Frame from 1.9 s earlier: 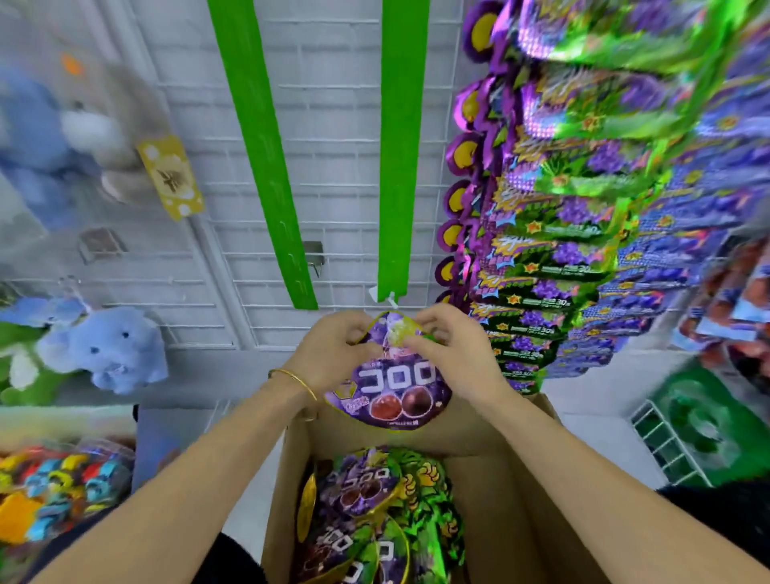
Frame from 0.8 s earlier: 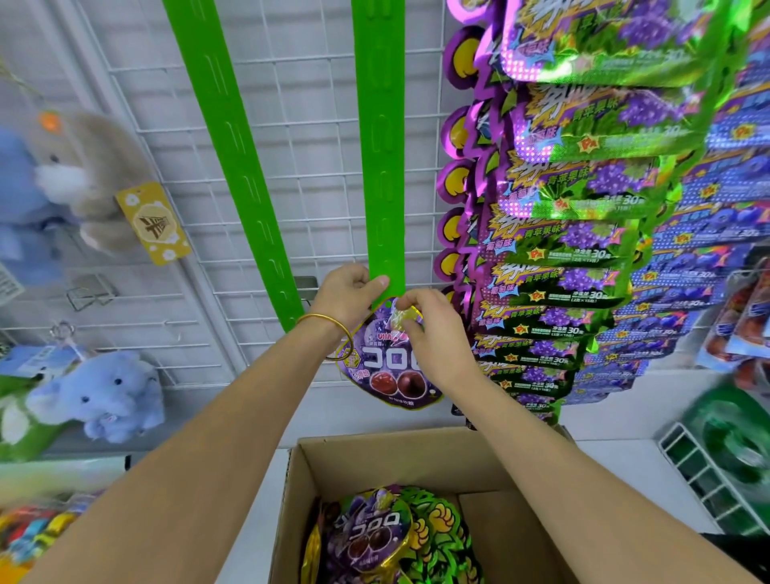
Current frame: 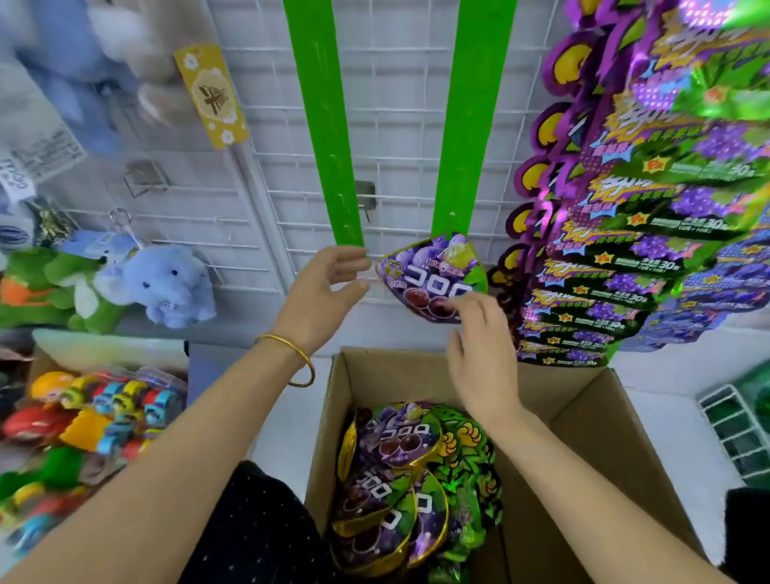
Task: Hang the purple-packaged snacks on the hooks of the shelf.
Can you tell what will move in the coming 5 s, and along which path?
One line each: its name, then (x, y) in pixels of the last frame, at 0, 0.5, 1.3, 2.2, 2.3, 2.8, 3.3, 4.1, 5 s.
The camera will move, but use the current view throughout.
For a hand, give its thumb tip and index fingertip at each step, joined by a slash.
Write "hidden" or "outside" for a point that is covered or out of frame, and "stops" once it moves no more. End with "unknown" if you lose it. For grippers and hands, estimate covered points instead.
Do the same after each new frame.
purple grape gummy pouch: (348, 448) (355, 466) (429, 384) (476, 232) (476, 231) (470, 285) (462, 273) (460, 257) (454, 245)
left hand: (365, 280)/(363, 252) (326, 297)/(326, 283) (416, 348)/(419, 340) (474, 152)/(457, 181) (474, 152)/(457, 182) (468, 152)/(463, 180) (463, 158)/(459, 184) (462, 157)/(459, 178) (446, 188)/(451, 202)
right hand: (459, 336)/(447, 303) (351, 436)/(356, 436) (463, 367)/(466, 360) (491, 180)/(485, 169) (489, 177)/(484, 165) (485, 239)/(480, 228) (480, 237)/(474, 226) (472, 213)/(467, 203) (469, 227)/(465, 204)

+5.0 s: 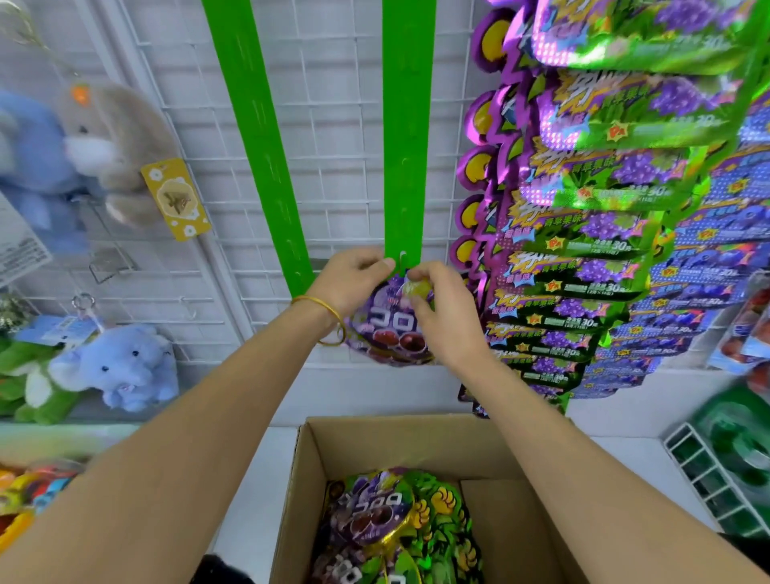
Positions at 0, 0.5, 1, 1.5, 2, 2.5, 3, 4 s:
purple grape gummy pouch: (395, 319) (396, 342) stops
purple grape gummy pouch: (375, 509) (371, 512) (368, 499) (419, 417) (423, 288) (421, 298) (403, 310) (403, 310)
purple grape gummy pouch: (340, 568) (340, 568) (340, 568) (340, 568) (340, 568) (340, 568) (340, 568) (370, 555)
left hand: (391, 263)/(396, 276) (321, 386)/(326, 367) (335, 390)/(338, 376) (408, 380)/(404, 383) (415, 179)/(407, 215) (416, 182)/(408, 220) (357, 317)/(357, 278) (356, 412)/(362, 400)
right hand: (417, 295)/(412, 275) (388, 497)/(411, 491) (382, 497)/(385, 493) (423, 385)/(439, 349) (443, 256)/(430, 207) (438, 266)/(424, 218) (429, 414)/(419, 376) (431, 503)/(421, 500)

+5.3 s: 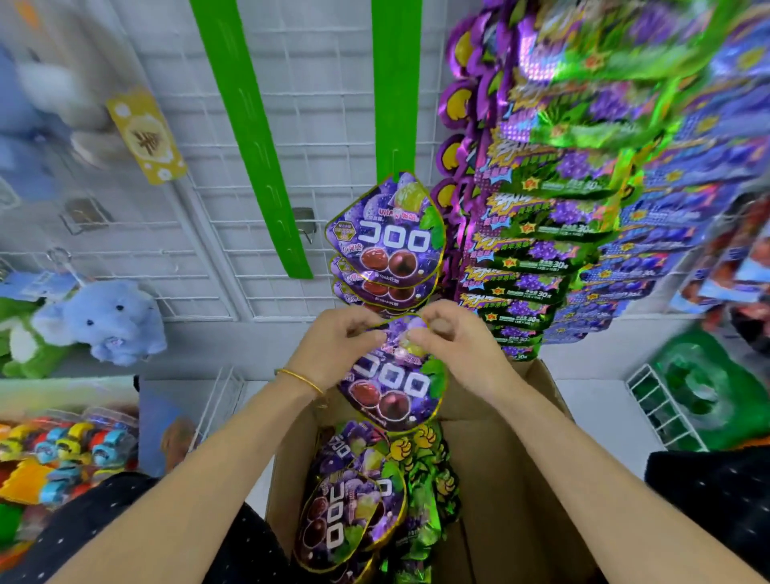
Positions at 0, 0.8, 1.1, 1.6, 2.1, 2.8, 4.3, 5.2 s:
purple grape gummy pouch: (395, 379) (402, 161) (400, 176) (391, 190) (384, 221) stops
purple grape gummy pouch: (385, 496) hidden hidden hidden (383, 486) (381, 422) (390, 144) (387, 177)
purple grape gummy pouch: (337, 520) (337, 520) (337, 520) (337, 520) (337, 520) (337, 520) hidden (359, 495)
left hand: (384, 336)/(387, 334) (409, 61)/(398, 96) (408, 61)/(397, 104) (367, 179)/(365, 134) (318, 324)/(329, 309) (371, 402)/(377, 393) (400, 33)/(398, 59) (343, 347)/(348, 335)
right hand: (405, 332)/(413, 334) (415, 109)/(409, 80) (417, 126)/(412, 97) (439, 227)/(429, 176) (377, 446)/(389, 448) (393, 389)/(398, 388) (405, 93)/(409, 66) (379, 485)/(399, 475)

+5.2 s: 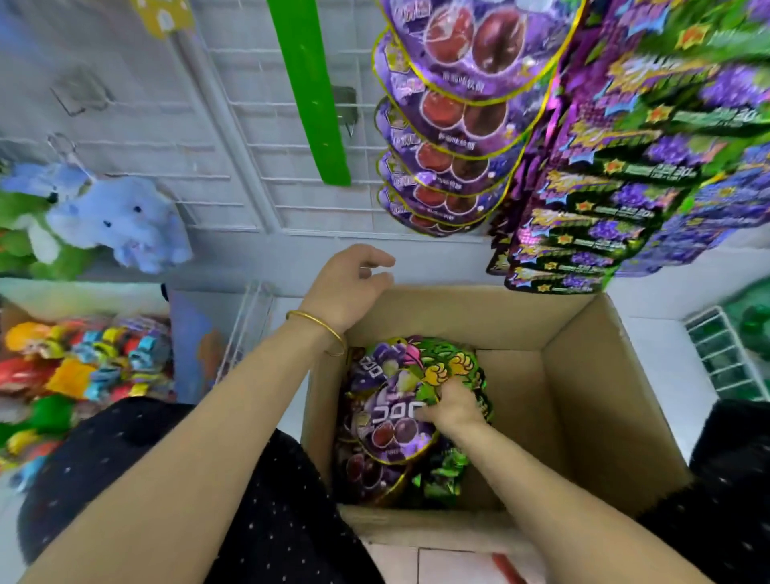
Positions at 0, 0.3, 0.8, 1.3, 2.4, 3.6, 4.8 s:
purple grape gummy pouch: (395, 419) (415, 374) (486, 239) outside outside hidden outside
purple grape gummy pouch: hidden (359, 417) hidden hidden hidden (391, 398) outside
left hand: (387, 268)/(393, 256) (407, 314)/(397, 283) (461, 192)/(466, 180) outside outside (351, 255)/(363, 239) outside
right hand: (414, 411)/(433, 402) (444, 367)/(444, 360) (486, 211)/(502, 160) outside outside (412, 373)/(412, 386) outside

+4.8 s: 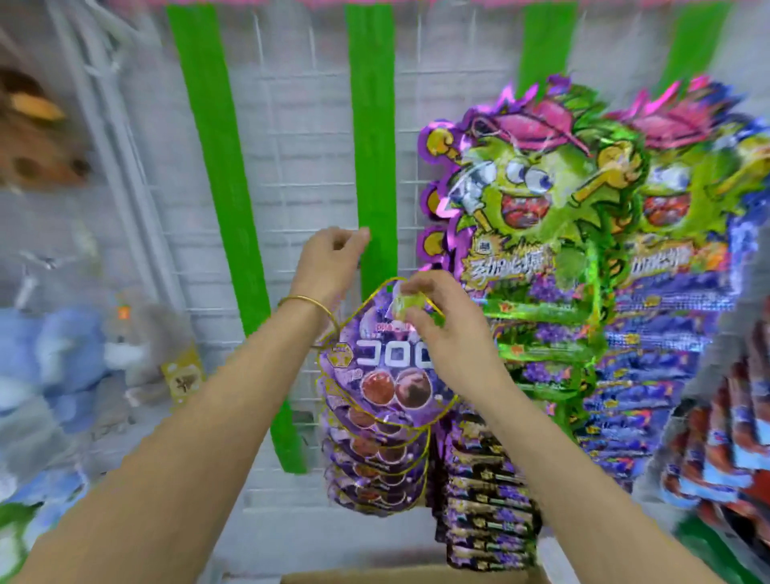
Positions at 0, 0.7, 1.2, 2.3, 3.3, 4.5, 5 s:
purple grape gummy pouch: (390, 358) (375, 312) (366, 315) hidden (372, 359) stops
purple grape gummy pouch: hidden hidden hidden outside (400, 282) (375, 277) (389, 282)
left hand: (374, 226)/(371, 249) (376, 202)/(379, 236) (351, 331)/(339, 294) outside (366, 153)/(366, 187) (359, 245)/(349, 223) (276, 577)/(275, 540)
right hand: (405, 311)/(400, 286) (400, 264)/(392, 244) (405, 342)/(393, 303) outside (417, 237)/(403, 202) (411, 253)/(395, 208) outside

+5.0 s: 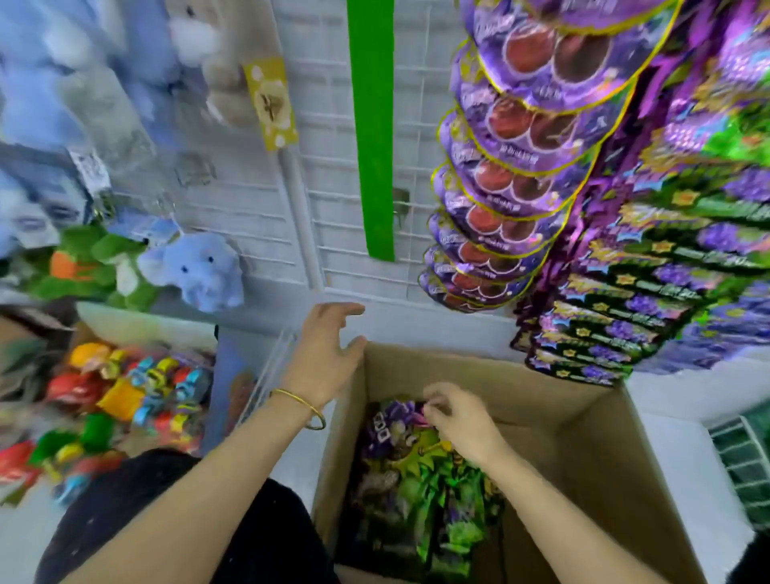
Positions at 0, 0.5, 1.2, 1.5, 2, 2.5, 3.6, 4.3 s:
purple grape-cluster gummy pouch: (391, 427) (383, 422) (506, 317) (706, 37) outside outside outside outside
left hand: (368, 335)/(366, 307) (337, 315)/(344, 298) (484, 285)/(473, 282) outside outside outside outside outside
right hand: (425, 407)/(420, 398) (390, 422)/(392, 414) (519, 281)/(515, 264) outside outside outside outside outside

